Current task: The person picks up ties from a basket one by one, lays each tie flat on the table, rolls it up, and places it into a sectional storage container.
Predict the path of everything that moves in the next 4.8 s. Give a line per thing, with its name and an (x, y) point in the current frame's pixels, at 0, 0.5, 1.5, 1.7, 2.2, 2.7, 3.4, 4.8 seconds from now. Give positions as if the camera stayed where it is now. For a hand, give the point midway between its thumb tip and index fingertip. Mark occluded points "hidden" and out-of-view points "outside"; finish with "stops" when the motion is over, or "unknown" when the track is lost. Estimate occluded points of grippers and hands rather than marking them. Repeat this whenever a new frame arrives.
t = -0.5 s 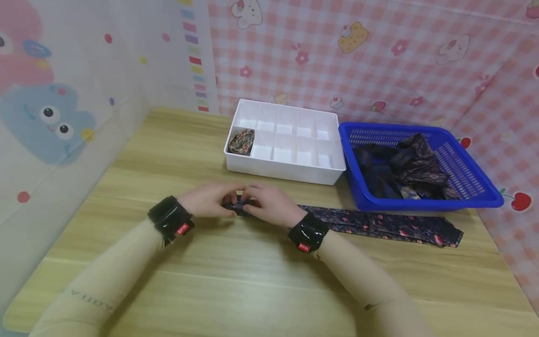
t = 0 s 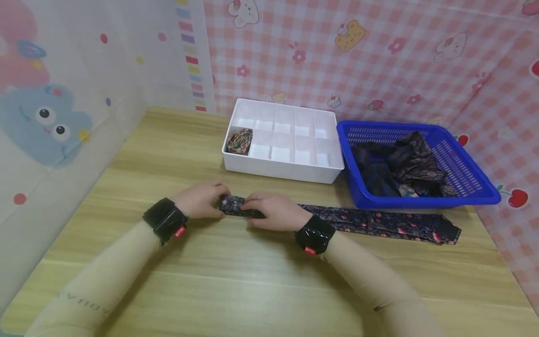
dark floral tie: (344, 218) (331, 218) (339, 218) (340, 218) (331, 217) (339, 215) (345, 217) (319, 211)
left hand: (227, 206) (215, 195) (248, 202) (242, 204) (230, 198) (255, 191) (268, 212) (244, 189)
right hand: (244, 214) (227, 211) (253, 215) (253, 216) (248, 214) (267, 212) (276, 218) (250, 206)

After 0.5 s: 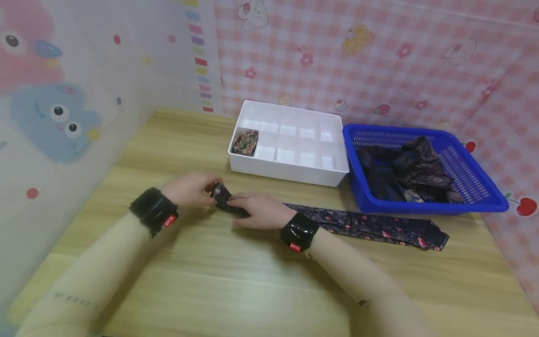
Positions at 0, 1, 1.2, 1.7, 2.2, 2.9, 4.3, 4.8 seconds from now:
dark floral tie: (335, 221) (344, 221) (344, 221) (335, 220) (344, 218) (350, 220) (323, 213) (286, 214)
left hand: (221, 195) (252, 203) (247, 204) (235, 198) (260, 191) (273, 213) (249, 189) (281, 203)
right hand: (232, 211) (257, 216) (257, 217) (252, 214) (271, 212) (281, 219) (255, 206) (292, 212)

